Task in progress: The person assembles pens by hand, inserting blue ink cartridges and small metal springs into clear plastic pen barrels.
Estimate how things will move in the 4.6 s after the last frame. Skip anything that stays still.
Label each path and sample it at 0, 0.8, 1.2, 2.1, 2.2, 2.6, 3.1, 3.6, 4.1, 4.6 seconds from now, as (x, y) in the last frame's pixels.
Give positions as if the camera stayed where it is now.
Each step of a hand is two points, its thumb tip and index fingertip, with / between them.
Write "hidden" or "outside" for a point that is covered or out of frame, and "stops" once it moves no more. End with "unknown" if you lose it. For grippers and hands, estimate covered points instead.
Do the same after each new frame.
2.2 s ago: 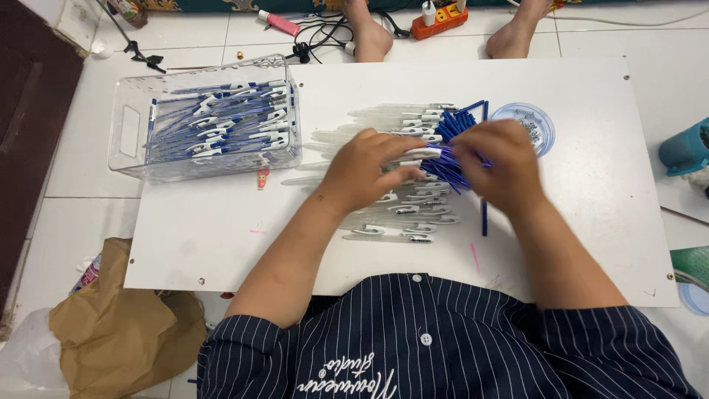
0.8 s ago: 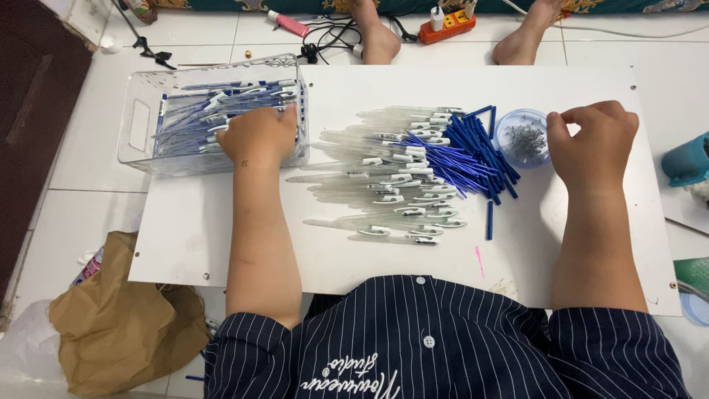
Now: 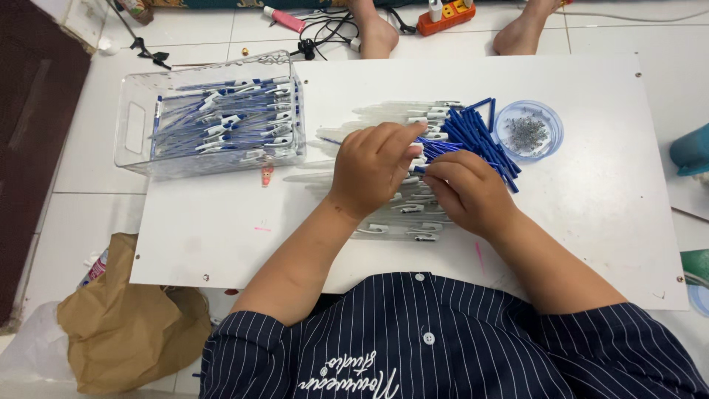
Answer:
clear pen with white clip: (413, 158) (431, 149) (429, 154) (387, 121) (386, 121) (382, 131) (379, 138) (383, 141) (385, 142) (431, 161)
dark blue plastic tube: hidden hidden hidden (512, 109) (516, 108) (516, 109) (487, 129) hidden hidden hidden
thin blue ink cartridge: hidden hidden hidden (448, 111) (450, 110) (434, 122) hidden hidden hidden hidden
left hand: (419, 150)/(425, 123) (412, 153)/(418, 142) (413, 158)/(417, 147) (376, 131)/(379, 121) (376, 132)/(378, 122) (364, 140)/(371, 136) (360, 146)/(364, 144) (364, 145)/(370, 144) (368, 145)/(376, 141) (407, 148)/(423, 146)
right hand: (428, 177)/(422, 168) (461, 147)/(455, 142) (466, 144)/(457, 158) (544, 108)/(533, 125) (549, 106)/(538, 122) (549, 109)/(539, 126) (506, 129)/(501, 144) (479, 138)/(478, 139) (448, 161)/(443, 153) (464, 141)/(436, 151)

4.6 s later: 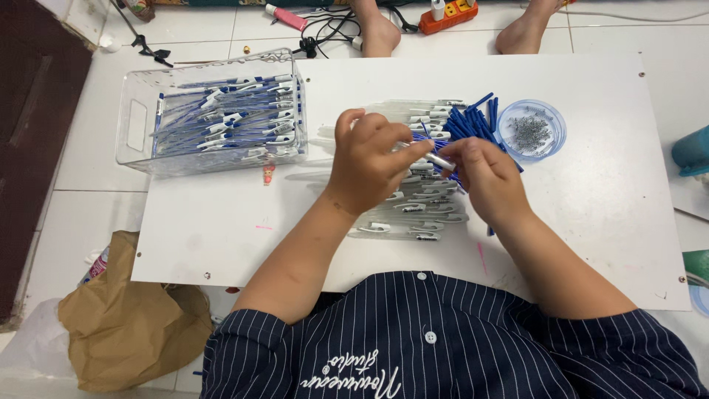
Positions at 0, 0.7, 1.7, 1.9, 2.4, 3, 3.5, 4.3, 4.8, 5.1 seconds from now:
clear pen with white clip: (435, 160) (404, 133) hidden hidden hidden hidden hidden hidden hidden hidden
clear pen with white clip: hidden hidden hidden hidden hidden (328, 78) (439, 154) (423, 140) (411, 129) (427, 146)
left hand: (412, 147)/(428, 145) (387, 139)/(401, 128) (394, 228)/(397, 216) (400, 221)/(394, 209) (255, 118)/(253, 94) (298, 98)/(310, 90) (411, 159)/(424, 148) (395, 146)/(406, 140) (385, 135)/(393, 127) (399, 147)/(408, 143)
right hand: (469, 140)/(440, 150) (501, 117)/(491, 126) (514, 128)/(516, 120) (527, 139)/(530, 133) (573, 123)/(575, 117) (538, 132)/(537, 124) (475, 149)/(466, 144) (509, 121)/(499, 142) (483, 136)/(484, 137) (472, 140)/(471, 139)

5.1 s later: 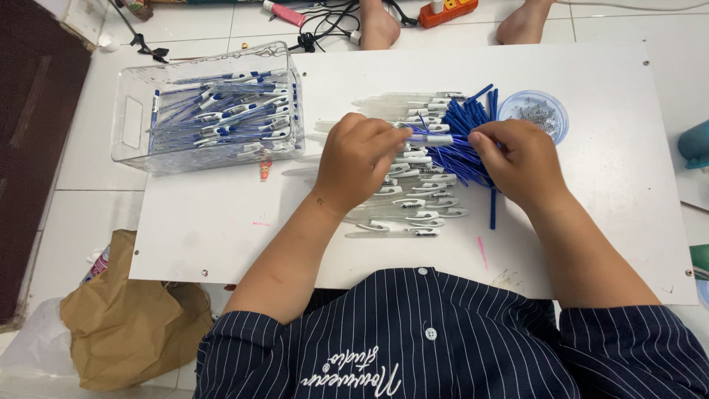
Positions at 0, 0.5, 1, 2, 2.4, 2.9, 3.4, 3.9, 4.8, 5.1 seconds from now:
clear pen with white clip: (428, 139) (443, 167) (435, 157) (394, 117) (398, 118) (427, 140) (399, 146) hidden hidden hidden
left hand: (398, 140)/(408, 135) (421, 159)/(434, 160) (406, 150)/(423, 152) (369, 121)/(378, 112) (373, 120)/(384, 110) (398, 138)/(408, 135) (382, 160)/(393, 152) (378, 200)/(371, 189) (255, 130)/(262, 134) (250, 95)/(248, 91)
right hand: (474, 132)/(473, 131) (470, 141)/(442, 160) (460, 143)/(451, 170) (494, 125)/(488, 142) (471, 133)/(473, 134) (471, 135)/(457, 140) (510, 117)/(513, 125) (524, 126)/(527, 125) (524, 118)/(531, 123) (538, 101)/(538, 106)

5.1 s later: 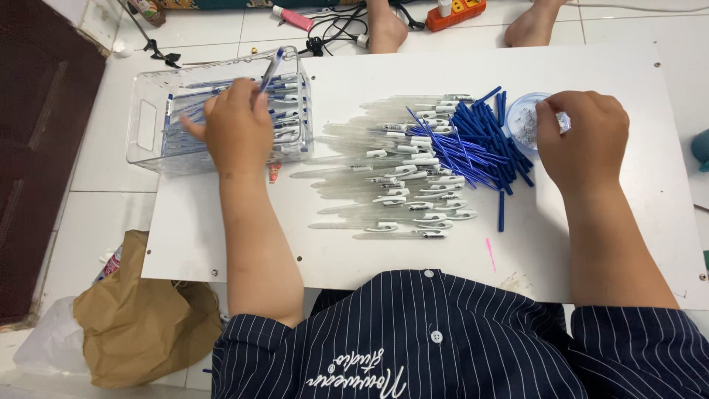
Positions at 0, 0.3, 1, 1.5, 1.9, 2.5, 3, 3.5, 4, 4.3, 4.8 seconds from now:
clear pen with white clip: (269, 73) (397, 115) (441, 152) (417, 133) (401, 117) (384, 110) (389, 112) (413, 125) (413, 126) (432, 147) (445, 170)
dark blue plastic tube: hidden hidden hidden (487, 136) (518, 118) (551, 105) (484, 129) hidden hidden hidden hidden
thin blue ink cartridge: hidden hidden hidden hidden (462, 116) (477, 98) hidden hidden hidden hidden hidden
left hand: (260, 100)/(259, 97) (373, 127)/(388, 117) (419, 153)/(422, 153) (394, 137)/(399, 133) (375, 126)/(381, 121) (366, 118)/(369, 114) (375, 122)/(378, 112) (394, 136)/(396, 130) (392, 141)/(393, 132) (410, 143)/(415, 143) (421, 155)/(433, 159)
right hand: (546, 104)/(547, 110) (495, 131)/(492, 123) (481, 151)/(474, 160) (528, 127)/(508, 151) (552, 115)/(537, 138) (589, 105)/(574, 118) (516, 123)/(505, 145) (512, 120)/(504, 131) (502, 140)/(503, 149) (496, 128)/(480, 141) (468, 155)/(446, 170)

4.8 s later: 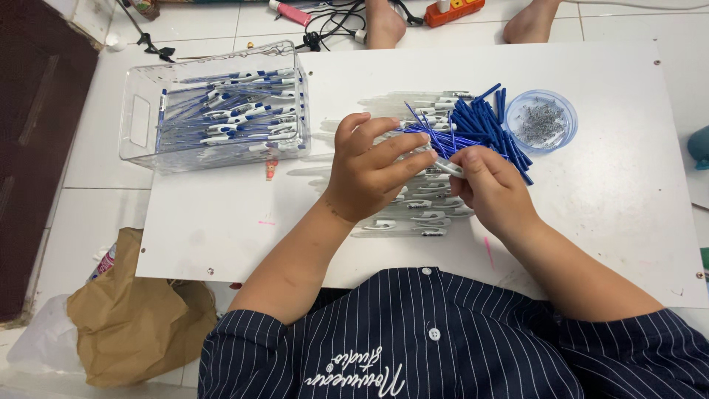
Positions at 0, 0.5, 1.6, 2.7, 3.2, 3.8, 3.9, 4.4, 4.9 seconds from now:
clear pen with white clip: hidden hidden hidden hidden hidden (267, 87) (317, 101) (435, 151) (437, 153)
left hand: (421, 151)/(433, 156) (420, 152)/(434, 157) (408, 196)/(416, 178) (272, 92)/(265, 115) (283, 102)/(272, 124) (246, 76)/(256, 86) (296, 90)/(308, 96) (422, 156)/(422, 145) (416, 157)/(431, 142)
right hand: (468, 151)/(446, 166) (463, 150)/(446, 170) (538, 105)/(537, 104) (532, 108)/(539, 116) (530, 112)/(535, 116) (506, 118)/(513, 108) (491, 127)/(486, 125) (465, 153)/(459, 150) (464, 155)/(461, 154)

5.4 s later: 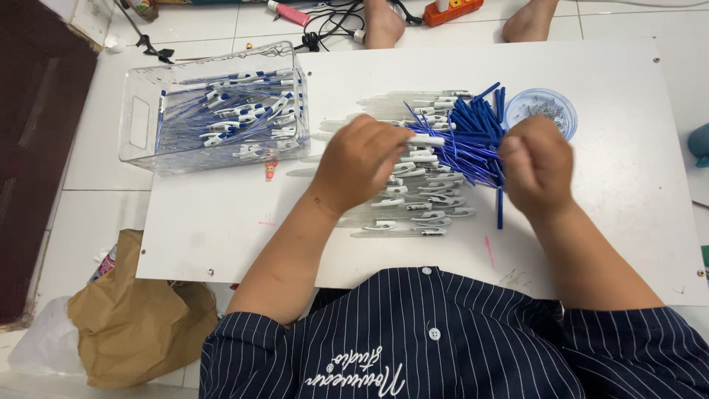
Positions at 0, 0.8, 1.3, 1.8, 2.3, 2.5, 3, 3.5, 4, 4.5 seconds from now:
clear pen with white clip: (421, 139) (401, 126) (416, 138) (444, 167) (394, 120) (391, 115) (405, 128) (448, 168) (412, 146) hidden
thin blue ink cartridge: hidden hidden hidden hidden (460, 125) (458, 122) (443, 131) hidden hidden hidden
left hand: (405, 147)/(412, 133) (381, 136)/(390, 126) (392, 142)/(408, 137) (428, 158)/(439, 162) (378, 123)/(385, 115) (372, 122)/(381, 115) (388, 129)/(397, 124) (428, 159)/(440, 164) (397, 159)/(405, 143) (382, 188)/(390, 180)
right hand: (515, 138)/(502, 156) (520, 129)/(517, 138) (500, 124)/(523, 158) (458, 153)/(441, 158) (508, 122)/(494, 119) (507, 125)/(493, 124) (470, 136)/(462, 131) (471, 148)/(443, 153) (504, 117)/(497, 123) (503, 103)/(514, 101)

